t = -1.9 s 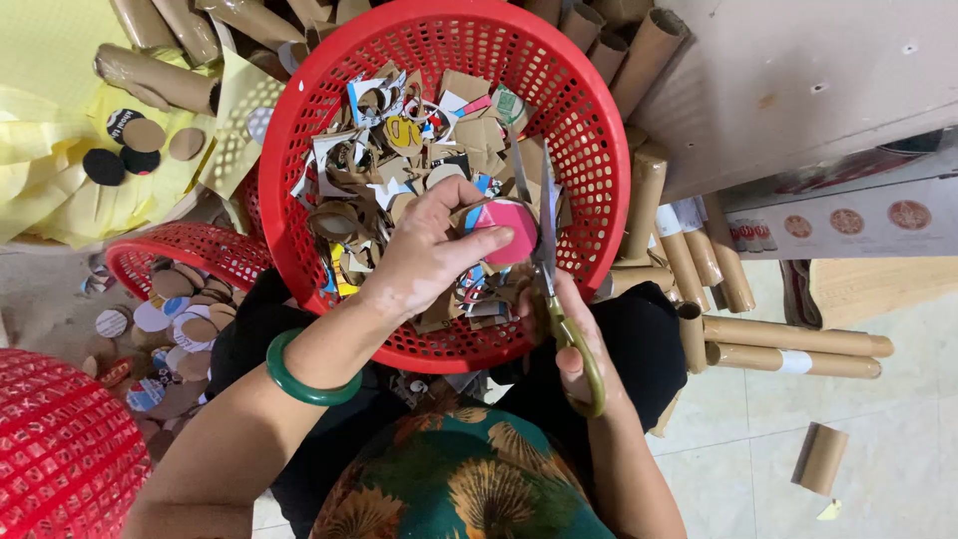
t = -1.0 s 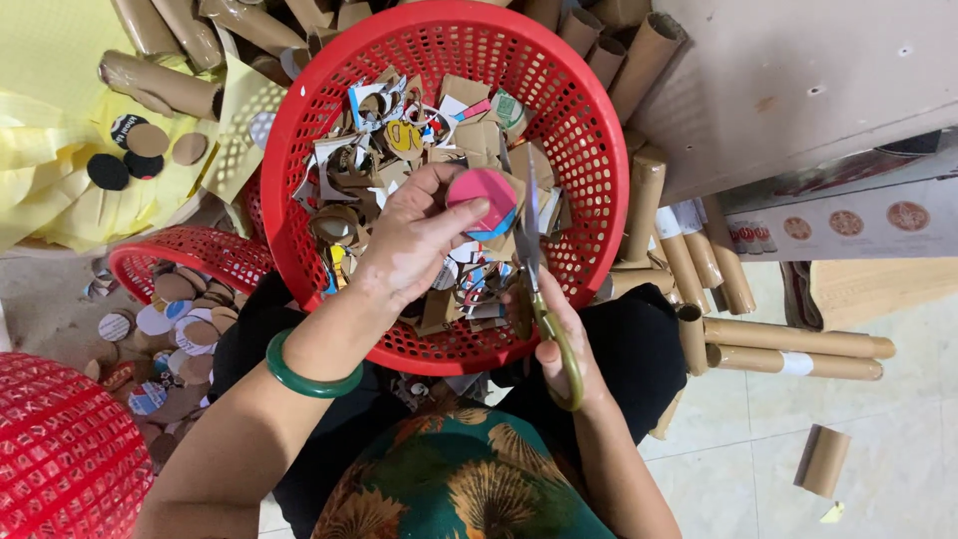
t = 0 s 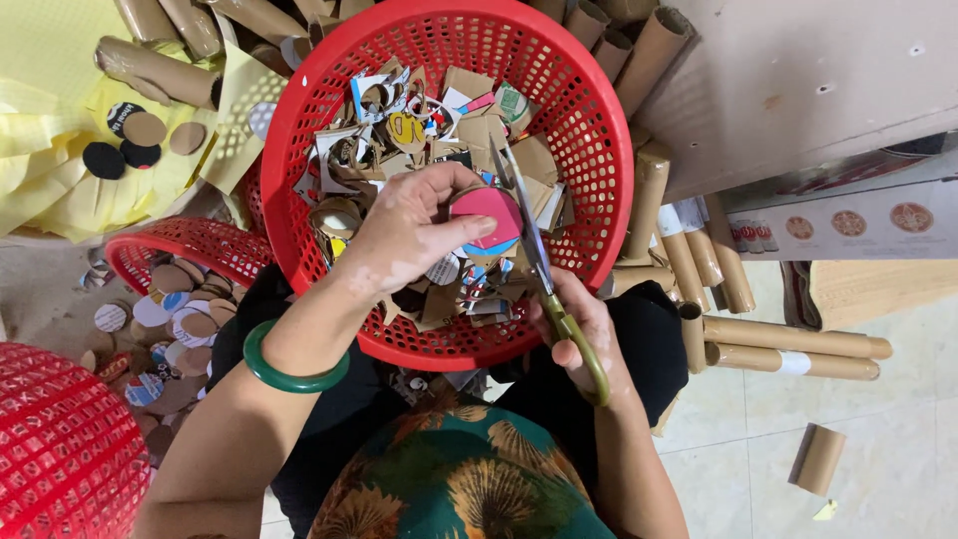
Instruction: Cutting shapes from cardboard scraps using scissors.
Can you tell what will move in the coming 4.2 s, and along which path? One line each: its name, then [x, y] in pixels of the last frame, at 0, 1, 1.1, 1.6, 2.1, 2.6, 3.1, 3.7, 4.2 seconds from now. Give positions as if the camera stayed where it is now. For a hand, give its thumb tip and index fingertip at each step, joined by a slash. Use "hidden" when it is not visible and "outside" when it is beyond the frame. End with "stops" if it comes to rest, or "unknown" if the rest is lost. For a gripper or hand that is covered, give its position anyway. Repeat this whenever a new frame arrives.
pink and blue cardboard disc: [486, 220] [485, 190] [489, 192] [480, 217] [479, 225] [468, 223] [469, 230] [452, 241] [438, 208]
left hand: [490, 229]/[489, 203] [479, 195]/[473, 159] [483, 197]/[476, 165] [484, 190]/[482, 183] [499, 204]/[504, 195] [492, 205]/[496, 199] [498, 224]/[486, 217] [481, 248]/[465, 229] [456, 211]/[458, 181]
right hand: [570, 362]/[531, 277] [553, 345]/[521, 250] [552, 344]/[521, 249] [529, 343]/[528, 252] [560, 345]/[520, 248] [564, 346]/[524, 271] [564, 358]/[514, 260] [560, 362]/[507, 276] [556, 338]/[518, 275]

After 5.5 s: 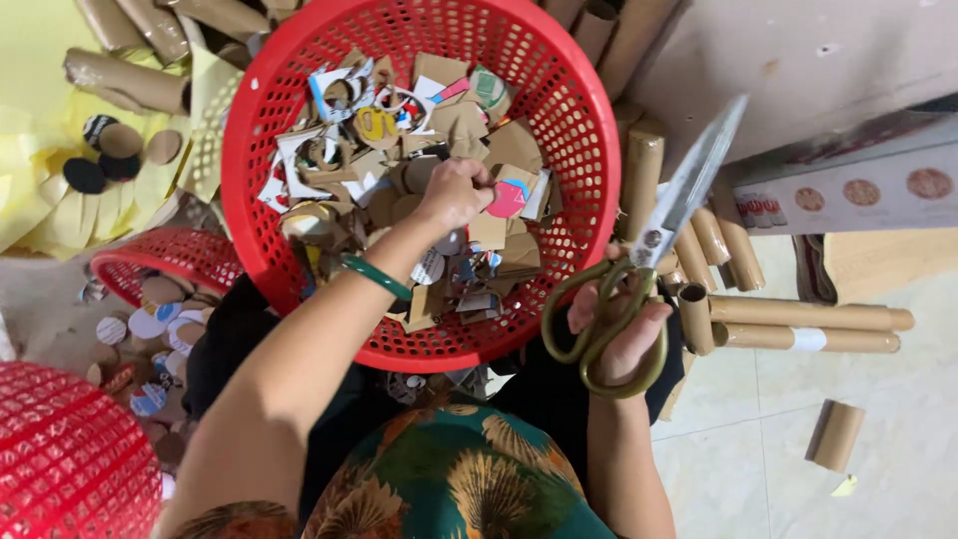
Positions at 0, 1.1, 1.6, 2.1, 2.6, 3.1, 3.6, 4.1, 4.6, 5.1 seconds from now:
large scissors with olive handles: [644, 255] [585, 265] [528, 278] [527, 280] [519, 289] [515, 287] [516, 294] [511, 297] [528, 266] [521, 280]
pink and blue cardboard disc: [506, 198] [474, 184] [468, 189] [469, 190] [470, 221] [460, 216] [457, 230] [450, 242] [440, 192] [474, 207]
left hand: [494, 192]/[486, 186] [460, 190]/[440, 167] [456, 200]/[430, 177] [453, 196]/[426, 161] [463, 214]/[460, 183] [455, 210]/[453, 174] [449, 227]/[456, 191] [453, 236]/[443, 212] [436, 200]/[436, 159] [465, 216]/[455, 195]
right hand: [675, 313]/[607, 248] [577, 304]/[560, 253] [510, 320]/[514, 267] [518, 329]/[510, 267] [528, 362]/[505, 256] [531, 358]/[499, 276] [542, 367]/[503, 277] [540, 372]/[497, 286] [552, 335]/[509, 266] [535, 348]/[503, 252]

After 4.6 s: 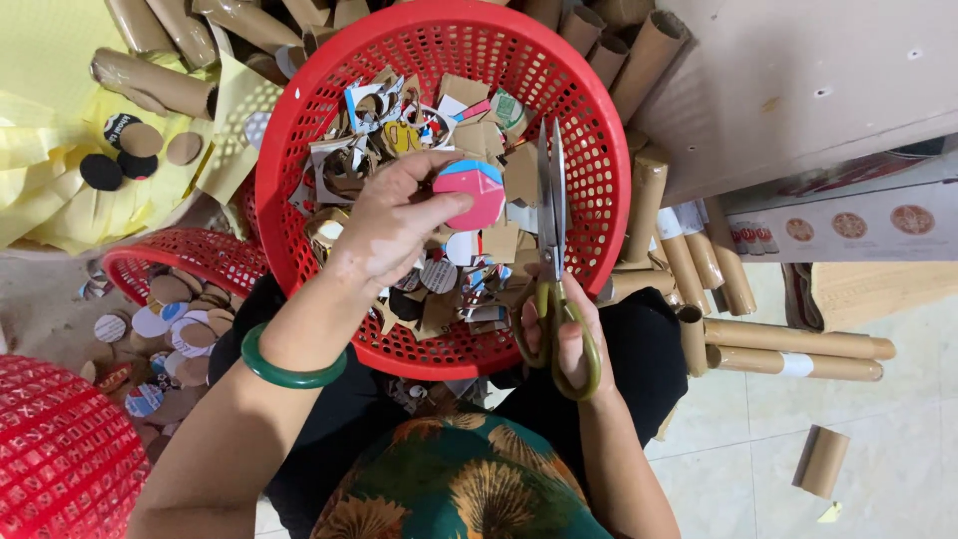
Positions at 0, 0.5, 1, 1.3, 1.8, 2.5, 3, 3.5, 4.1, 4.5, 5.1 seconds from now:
large scissors with olive handles: [551, 269] [543, 283] [539, 287] [540, 277] [541, 279] [536, 281] [537, 283] [530, 292] [603, 285] [634, 287] [580, 280]
pink and blue cardboard disc: [469, 195] [504, 211] [465, 190] [481, 182] [491, 194] [476, 250] [476, 255] [433, 241] [410, 235] [419, 232] [419, 232]
plain brown cardboard piece: [498, 243] [498, 243] [498, 243] [498, 243] [498, 243] [498, 243] [498, 243] [498, 243] [498, 243] [511, 237] [485, 172]
left hand: [465, 202]/[466, 163] [492, 218]/[483, 199] [458, 189]/[449, 159] [463, 189]/[455, 173] [453, 174]/[467, 156] [492, 212]/[477, 212] [495, 216]/[483, 211] [467, 214]/[464, 201] [432, 196]/[430, 183] [494, 244]/[513, 210] [472, 198]/[472, 164]
right hand: [576, 336]/[529, 270] [560, 348]/[524, 256] [551, 349]/[522, 288] [569, 343]/[515, 262] [539, 338]/[532, 258] [554, 348]/[514, 258] [589, 353]/[511, 273] [555, 357]/[513, 291] [633, 352]/[577, 281] [664, 353]/[601, 280] [608, 345]/[550, 272]

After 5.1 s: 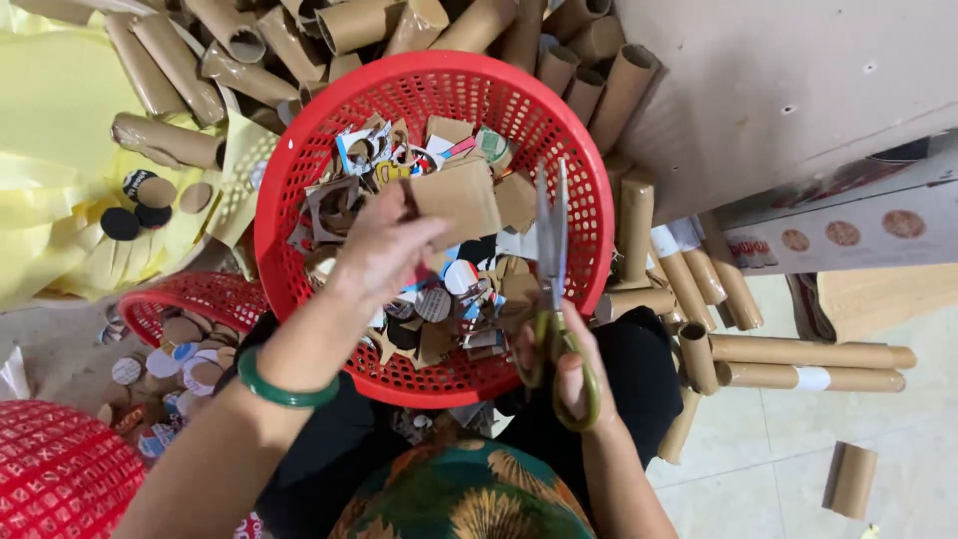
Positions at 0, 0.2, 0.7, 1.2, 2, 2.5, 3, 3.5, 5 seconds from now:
large scissors with olive handles: [551, 302] [513, 303] [511, 306] [511, 309] [509, 310] [508, 315] [499, 314] stops
plain brown cardboard piece: [455, 205] [440, 224] [455, 243] [452, 253] [439, 260] [440, 268] [433, 269] [434, 275] [443, 276]
left hand: [447, 229]/[447, 198] [440, 239]/[442, 216] [462, 256]/[467, 249] [464, 258]/[468, 242] [459, 259]/[459, 243] [464, 271]/[455, 247] [460, 269]/[449, 232] [456, 270]/[443, 250] [467, 290]/[476, 263]
right hand: [576, 364]/[525, 296] [533, 375]/[497, 285] [517, 372]/[496, 287] [525, 377]/[496, 286] [536, 381]/[493, 312] [533, 385]/[491, 307] [536, 392]/[483, 310] [532, 391]/[480, 310] [542, 385]/[481, 311]

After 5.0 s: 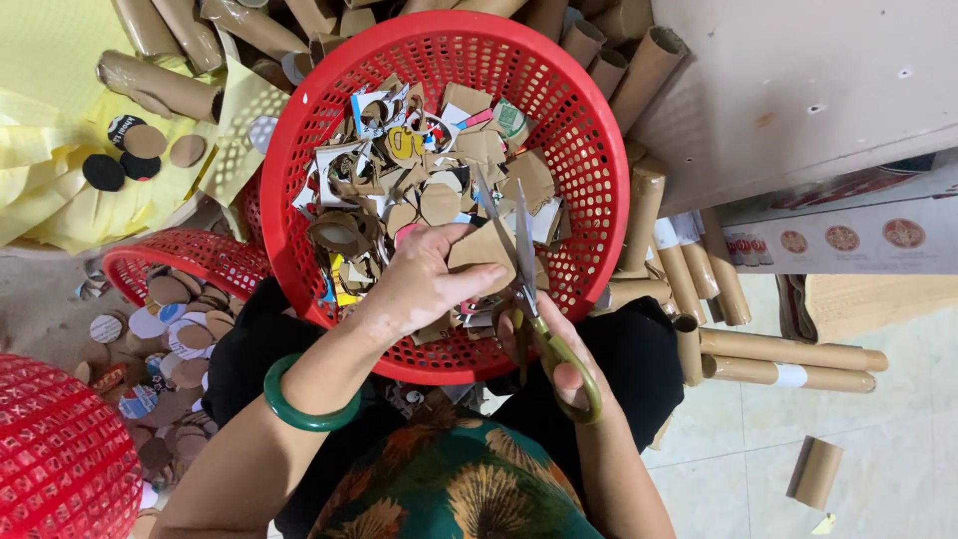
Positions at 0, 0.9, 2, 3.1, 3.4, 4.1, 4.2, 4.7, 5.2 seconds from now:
large scissors with olive handles: [528, 302] [526, 298] [523, 307] [641, 300] [660, 297] [659, 292] [658, 293] [654, 295] [634, 294]
plain brown cardboard piece: [482, 259] [481, 257] [466, 255] [451, 189] [444, 204] hidden hidden hidden hidden
heap of mixed cardboard scraps: [421, 190] [421, 190] [421, 190] [421, 190] [421, 190] [447, 207] stops
left hand: [496, 274]/[505, 246] [490, 262]/[502, 250] [484, 256]/[484, 242] [442, 172]/[434, 183] [445, 200]/[437, 190] [429, 269]/[455, 241] [420, 253]/[448, 248] [399, 196]/[439, 146] [494, 172]/[507, 92]
right hand: [578, 376]/[504, 296] [583, 383]/[499, 288] [562, 376]/[500, 309] [689, 393]/[607, 300] [718, 371]/[620, 295] [712, 365]/[621, 291] [709, 366]/[621, 291] [696, 362]/[620, 292] [662, 364]/[604, 299]

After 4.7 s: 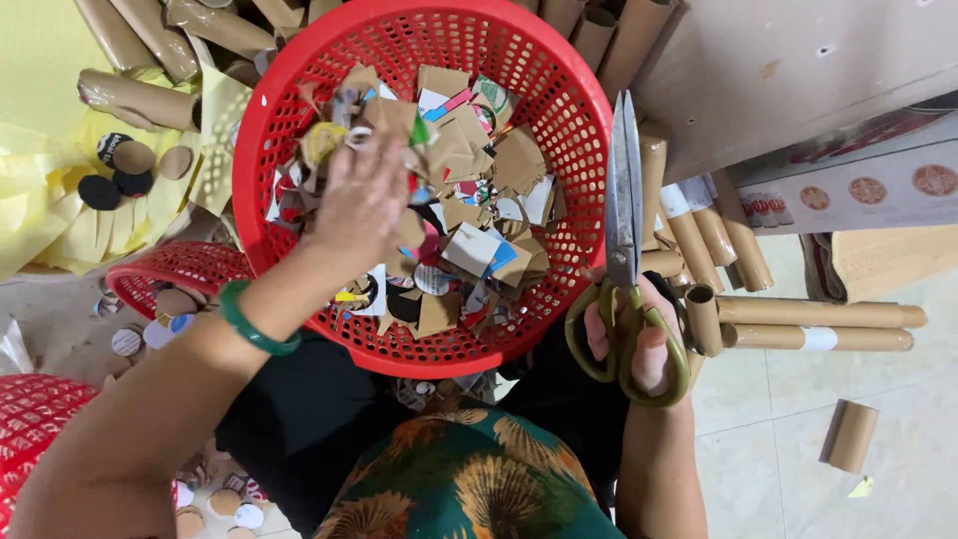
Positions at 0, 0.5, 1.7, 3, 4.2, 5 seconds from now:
large scissors with olive handles: [623, 275] [603, 276] [604, 266] [593, 260] [507, 255] [508, 262]
plain brown cardboard piece: hidden hidden hidden [456, 172] [455, 195] [439, 207]
left hand: [367, 195]/[402, 141] [471, 163]/[472, 79] [467, 218]/[493, 177] [442, 189]/[437, 182] [462, 206]/[465, 188] [452, 215]/[441, 172]
right hand: [662, 342]/[594, 275] [629, 347]/[578, 283] [623, 334]/[582, 273] [598, 310]/[577, 262] [526, 337]/[490, 249] [539, 340]/[492, 266]

